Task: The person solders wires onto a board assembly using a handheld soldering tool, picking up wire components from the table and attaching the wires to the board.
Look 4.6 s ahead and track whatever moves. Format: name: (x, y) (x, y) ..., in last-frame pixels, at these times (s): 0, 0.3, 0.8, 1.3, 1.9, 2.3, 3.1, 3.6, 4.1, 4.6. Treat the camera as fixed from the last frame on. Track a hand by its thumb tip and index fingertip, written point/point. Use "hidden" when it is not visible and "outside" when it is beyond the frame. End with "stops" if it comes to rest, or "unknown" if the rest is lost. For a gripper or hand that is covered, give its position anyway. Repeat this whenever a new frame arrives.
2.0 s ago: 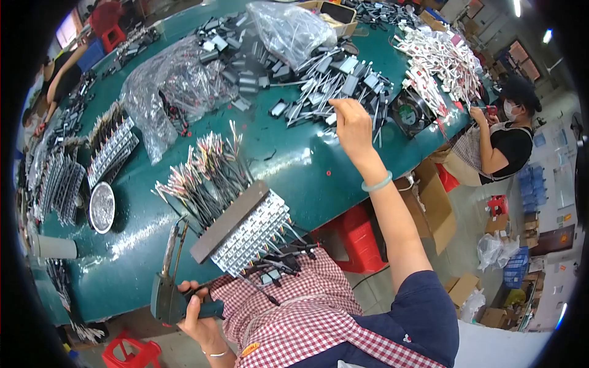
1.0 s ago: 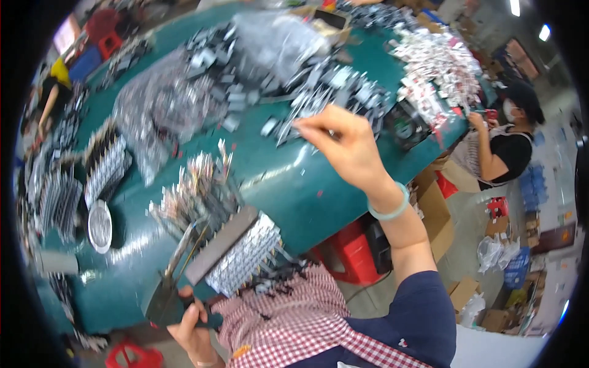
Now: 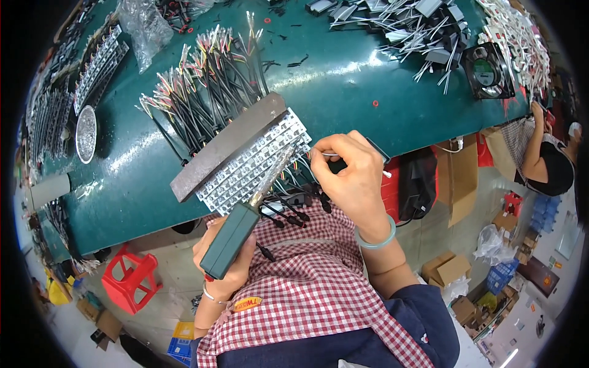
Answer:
green soldering gun: (236, 230) (239, 234) (241, 236) (242, 240) (248, 239) (234, 250) (252, 240) (222, 247) (232, 243) (241, 241)
left hand: (249, 238)/(241, 224) (249, 239)/(244, 227) (249, 239)/(244, 229) (252, 242)/(242, 231) (252, 238)/(244, 229) (249, 245)/(236, 234) (250, 238)/(242, 233) (241, 251)/(231, 237) (249, 245)/(237, 230) (251, 241)/(242, 230)

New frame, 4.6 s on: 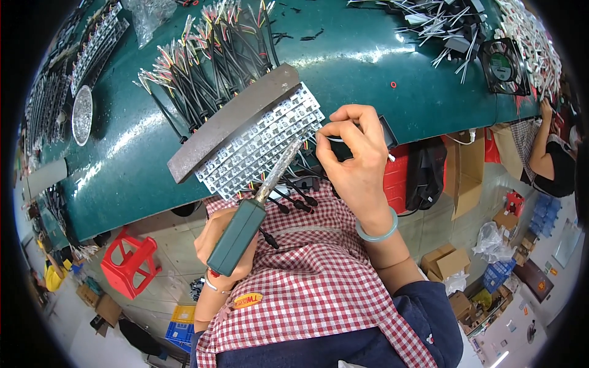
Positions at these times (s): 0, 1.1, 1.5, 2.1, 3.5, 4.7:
green soldering gun: (243, 225) (229, 234) (215, 224) (218, 233) (247, 231) (248, 232)
left hand: (253, 226)/(245, 213) (244, 229)/(237, 221) (231, 229)/(224, 220) (235, 228)/(227, 219) (248, 229)/(241, 220) (248, 231)/(239, 221)
right hand: (323, 140)/(329, 135) (326, 137)/(332, 135) (421, 87)/(424, 83) (526, 61)/(529, 55) (317, 150)/(309, 141) unknown

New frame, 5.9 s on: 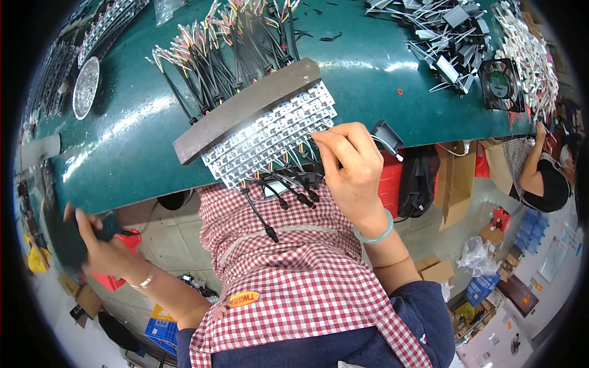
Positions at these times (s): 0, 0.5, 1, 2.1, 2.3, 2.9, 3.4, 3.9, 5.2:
green soldering gun: (63, 235) (210, 228) (235, 218) (237, 219) (221, 232) (210, 216) (212, 210) (221, 218) (230, 230)
dark casing with gray wire: hidden (334, 154) hidden hidden hidden (360, 165) (360, 165) hidden hidden
dark casing with gray wire: hidden hidden hidden hidden hidden hidden (418, 43) (330, 140) (302, 145)
left hand: (86, 218)/(78, 214) (223, 226)/(213, 213) (243, 222)/(241, 211) (243, 223)/(237, 212) (240, 229)/(230, 216) (227, 224)/(219, 211) (223, 218)/(213, 210) (236, 222)/(227, 208) (240, 229)/(233, 218)

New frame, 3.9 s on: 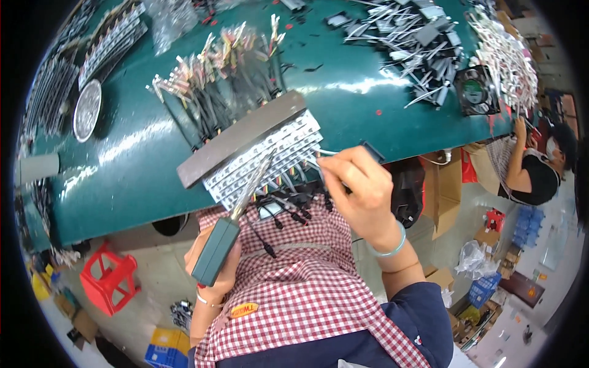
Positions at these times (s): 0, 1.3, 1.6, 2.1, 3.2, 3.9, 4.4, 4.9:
green soldering gun: (220, 241) (230, 252) (230, 251) (230, 251) (225, 256) (234, 251) (239, 252) (222, 256)
dark casing with gray wire: (315, 163) (289, 169) (288, 170) hidden (286, 171) (307, 182) (309, 182) (311, 182)
left hand: (234, 244)/(225, 231) (239, 251)/(232, 240) (238, 250)/(231, 240) (238, 250)/(231, 241) (237, 254)/(227, 242) (240, 249)/(232, 239) (240, 249)/(233, 244) (237, 254)/(226, 245)
right hand: (330, 167)/(327, 159) (300, 177)/(296, 170) (300, 177)/(297, 170) unknown

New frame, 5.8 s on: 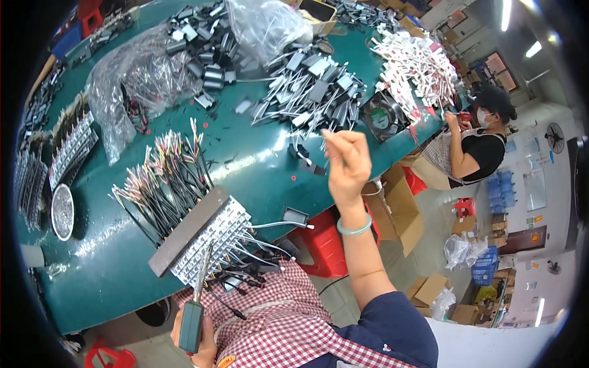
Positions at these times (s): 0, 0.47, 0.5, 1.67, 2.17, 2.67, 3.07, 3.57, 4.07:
green soldering gun: (192, 317) (199, 322) (199, 323) (209, 322) (213, 321) (209, 326) (214, 322) (209, 328) (208, 327)
dark casing with gray wire: (326, 147) (299, 244) (298, 247) (295, 258) (295, 258) (295, 258) (295, 257) (295, 258) (289, 264)
left hand: (203, 320)/(191, 314) (209, 319)/(200, 313) (208, 320)/(200, 313) (215, 321)/(207, 314) stops
right hand: (328, 147)/(324, 134) (250, 242)/(241, 237) (249, 243)/(240, 239) (245, 252)/(236, 249) (246, 252)/(237, 249) (246, 252)/(237, 249) (246, 252)/(237, 248) (246, 251)/(237, 248) (240, 252)/(241, 249)

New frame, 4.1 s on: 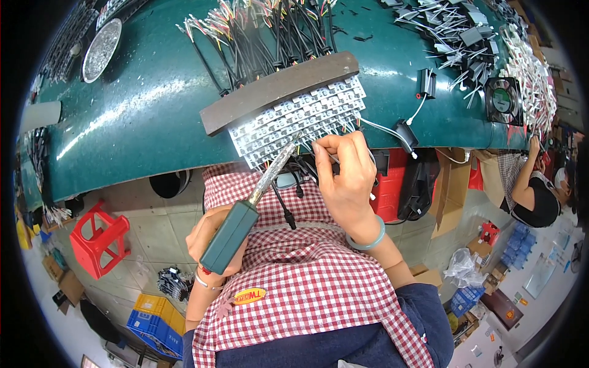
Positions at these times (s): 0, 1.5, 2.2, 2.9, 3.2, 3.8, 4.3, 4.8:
green soldering gun: (235, 226) (240, 224) (233, 227) (238, 222) (240, 221) (222, 227) (208, 220) (209, 214)
dark casing with gray wire: (372, 188) hidden (380, 161) (381, 161) (381, 162) (381, 162) (336, 176) (336, 176)
left hand: (243, 224)/(236, 211) (247, 222)/(240, 211) (242, 224)/(234, 211) (245, 224)/(237, 212) (245, 222)/(239, 211) (235, 226)/(230, 218) (225, 225)/(218, 215) (225, 220)/(217, 212)

